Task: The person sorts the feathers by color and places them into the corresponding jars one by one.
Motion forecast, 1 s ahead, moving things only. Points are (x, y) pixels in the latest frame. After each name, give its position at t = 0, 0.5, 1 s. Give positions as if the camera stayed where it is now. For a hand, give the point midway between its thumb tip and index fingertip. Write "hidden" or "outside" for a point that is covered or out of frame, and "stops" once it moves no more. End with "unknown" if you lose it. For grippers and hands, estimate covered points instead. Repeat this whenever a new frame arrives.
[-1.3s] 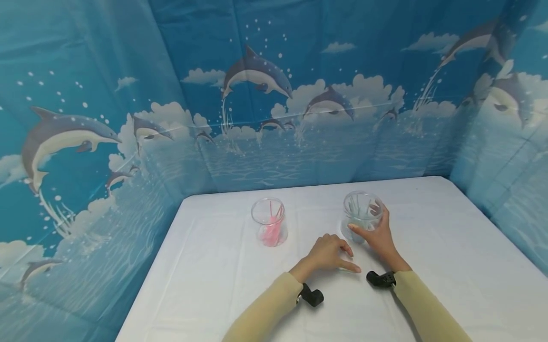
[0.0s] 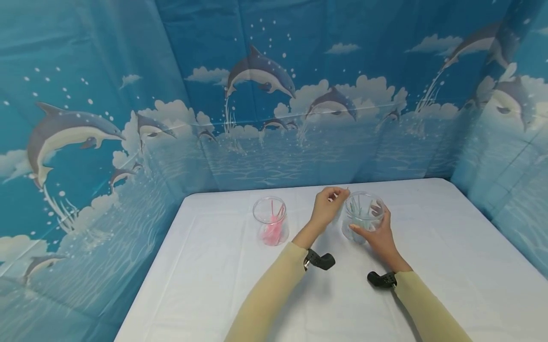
pale gray-blue feather: (339, 195) (352, 192) hidden
left hand: (357, 194) (354, 168) (355, 190)

